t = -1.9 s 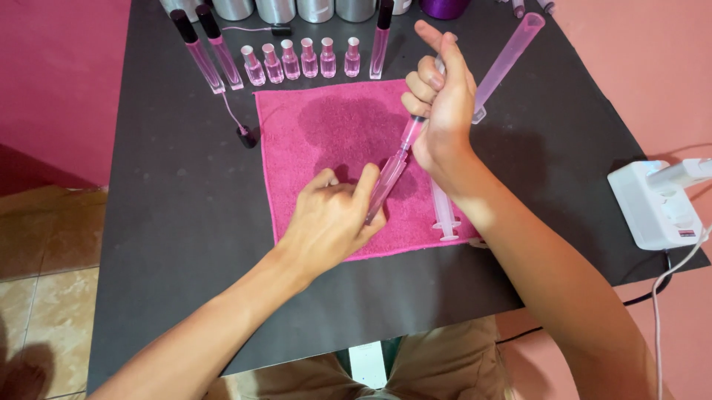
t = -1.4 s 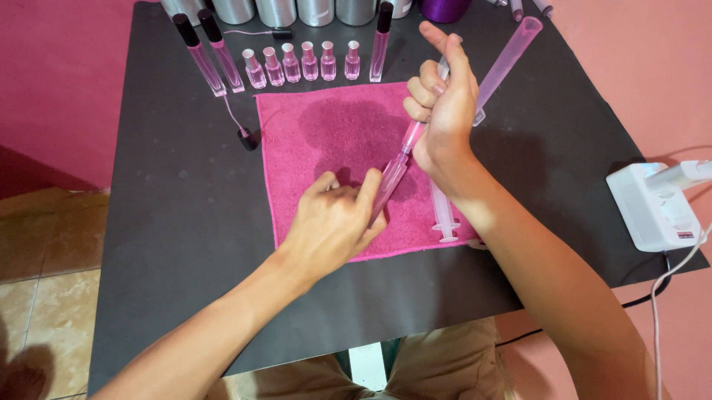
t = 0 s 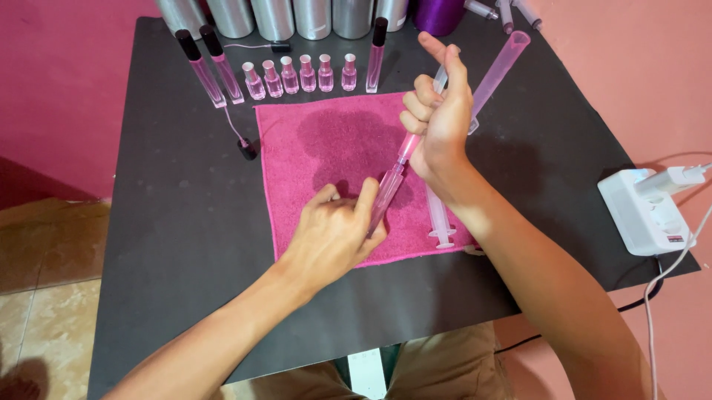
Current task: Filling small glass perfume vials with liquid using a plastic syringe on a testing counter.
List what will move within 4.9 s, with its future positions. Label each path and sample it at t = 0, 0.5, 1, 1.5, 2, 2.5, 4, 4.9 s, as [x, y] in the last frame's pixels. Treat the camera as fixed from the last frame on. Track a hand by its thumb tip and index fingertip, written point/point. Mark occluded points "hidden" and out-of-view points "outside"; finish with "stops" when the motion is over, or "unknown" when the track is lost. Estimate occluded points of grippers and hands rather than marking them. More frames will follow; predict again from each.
plastic syringe with metal needle: [425, 116] [428, 113] [428, 94] [399, 104] [425, 112] [434, 110] [428, 117] [485, 93]
tall clear glass perfume vial: [385, 199] [386, 198] [361, 175] [359, 172] [366, 183] [366, 183] [366, 183] [372, 179]
left hand: [376, 214]/[375, 190] [377, 211]/[376, 187] [372, 183]/[353, 177] [370, 183]/[348, 170] unknown
right hand: [452, 50]/[421, 37] [456, 47]/[423, 35] [502, 28]/[445, 106] [443, 44]/[403, 129] [460, 48]/[440, 134] [496, 47]/[452, 119] [526, 72]/[456, 114] [568, 17]/[500, 91]

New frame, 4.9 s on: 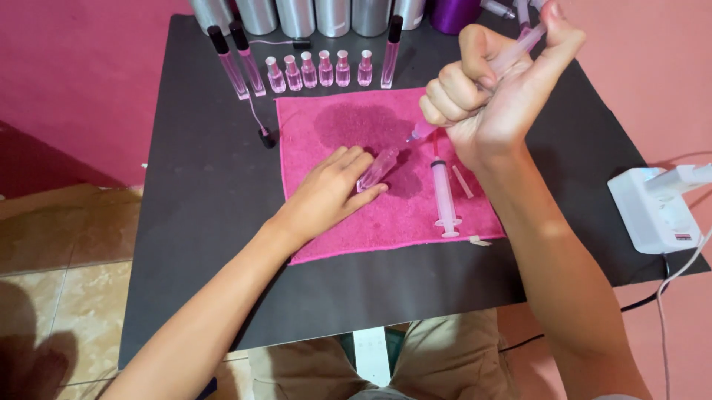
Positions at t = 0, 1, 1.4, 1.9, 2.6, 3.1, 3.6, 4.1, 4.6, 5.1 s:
right hand: [553, 13]/[494, 83] [556, 14]/[499, 64] [564, 11]/[509, 59] [562, 12]/[512, 55] [557, 11]/[513, 51] [551, 14]/[515, 51] [547, 18]/[509, 47] [540, 20]/[508, 46] [536, 21]/[505, 44] [531, 23]/[506, 46]

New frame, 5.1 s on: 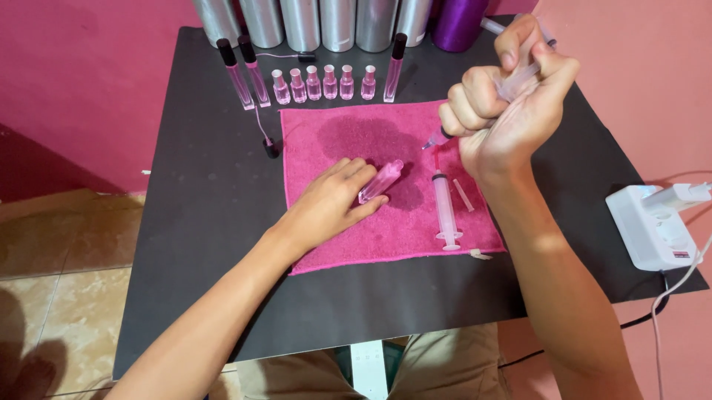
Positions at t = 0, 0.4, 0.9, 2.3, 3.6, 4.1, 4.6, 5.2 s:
plastic syringe with metal needle: [485, 101] [484, 102] [484, 103] [479, 103] [468, 108] [467, 105] [471, 101] [488, 85]
left hand: [386, 201]/[369, 192] [386, 202]/[372, 192] [387, 201]/[370, 191] [387, 199]/[372, 188] [385, 190]/[374, 178] [382, 189]/[366, 181] [379, 192]/[373, 178] [378, 188]/[369, 175]
right hand: [534, 46]/[509, 67] [533, 46]/[508, 67] [532, 49]/[507, 66] [524, 52]/[505, 58] [518, 54]/[504, 61] [522, 35]/[495, 54] [518, 34]/[509, 20] [562, 19]/[526, 5]

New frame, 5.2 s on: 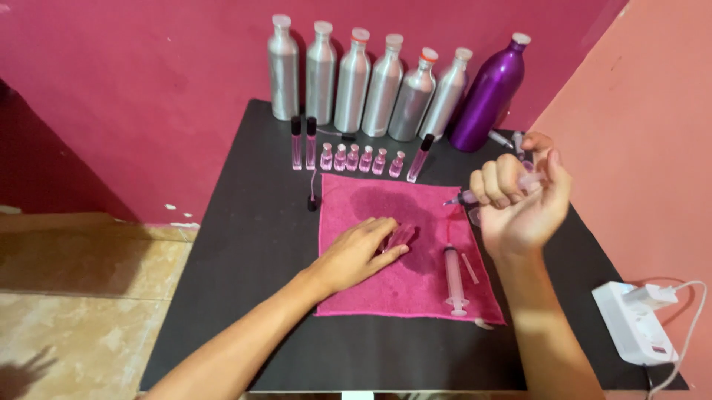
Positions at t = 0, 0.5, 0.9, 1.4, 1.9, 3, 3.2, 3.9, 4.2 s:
plastic syringe with metal needle: [502, 188] [579, 304] [593, 336] [580, 274] [436, 157] [419, 166] [419, 166] [567, 130] [626, 115]
tall clear glass perfume vial: [398, 239] [385, 227] stops
left hand: [403, 252]/[395, 241] [393, 238]/[375, 236] [392, 243]/[377, 237] [398, 243]/[381, 237] [392, 243]/[379, 237] [390, 243]/[380, 235] [391, 243]/[381, 234] [394, 240]/[371, 240] [397, 240]/[376, 239]
right hand: [554, 155]/[530, 143] [650, 317]/[617, 300] [642, 355]/[615, 342] [641, 281]/[600, 260] [451, 125]/[423, 127] [432, 130]/[412, 140] [433, 130]/[414, 142] [636, 101]/[575, 122] [710, 91]/[638, 104]

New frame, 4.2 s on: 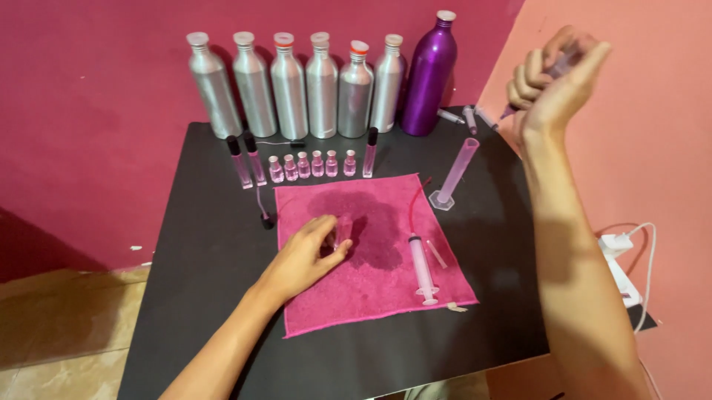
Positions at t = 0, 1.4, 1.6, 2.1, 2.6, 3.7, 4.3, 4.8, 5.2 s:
plastic syringe with metal needle: [542, 80] [572, 241] [554, 296] [525, 321] [523, 342] [498, 353] [475, 361] [467, 269] [446, 276]
clear plastic needle cap: [436, 253] [436, 253] [436, 253] [448, 253] [459, 274] [418, 293] [425, 317] [446, 231] [428, 235]
left hand: [352, 244]/[331, 247] [349, 241]/[334, 207] [401, 263]/[407, 255] [442, 249]/[442, 254] [457, 280]/[463, 277] [427, 305]/[431, 302] [442, 337]/[445, 330] [264, 207]/[256, 202] [273, 218]/[260, 215]
right hand: [610, 44]/[551, 67] [638, 235]/[596, 237] [599, 303]/[560, 301] [528, 326]/[529, 323] [528, 351]/[534, 348] [506, 361]/[510, 358] [487, 365]/[491, 373] [473, 278]/[473, 263] [441, 232]/[440, 194]

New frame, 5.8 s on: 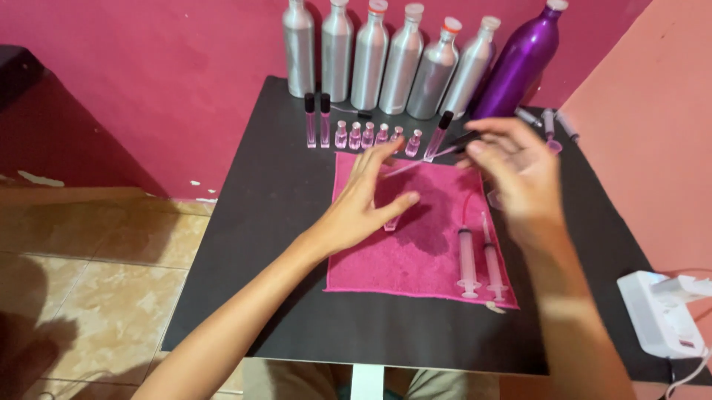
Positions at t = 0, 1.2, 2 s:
black spray cap with dip tube: [466, 140] [417, 166] [408, 179]
left hand: [415, 201]/[404, 141] [402, 219]/[397, 210] [403, 213]/[400, 198]
right hand: [472, 146]/[473, 122] [417, 173]/[404, 152] [405, 197]/[401, 165]

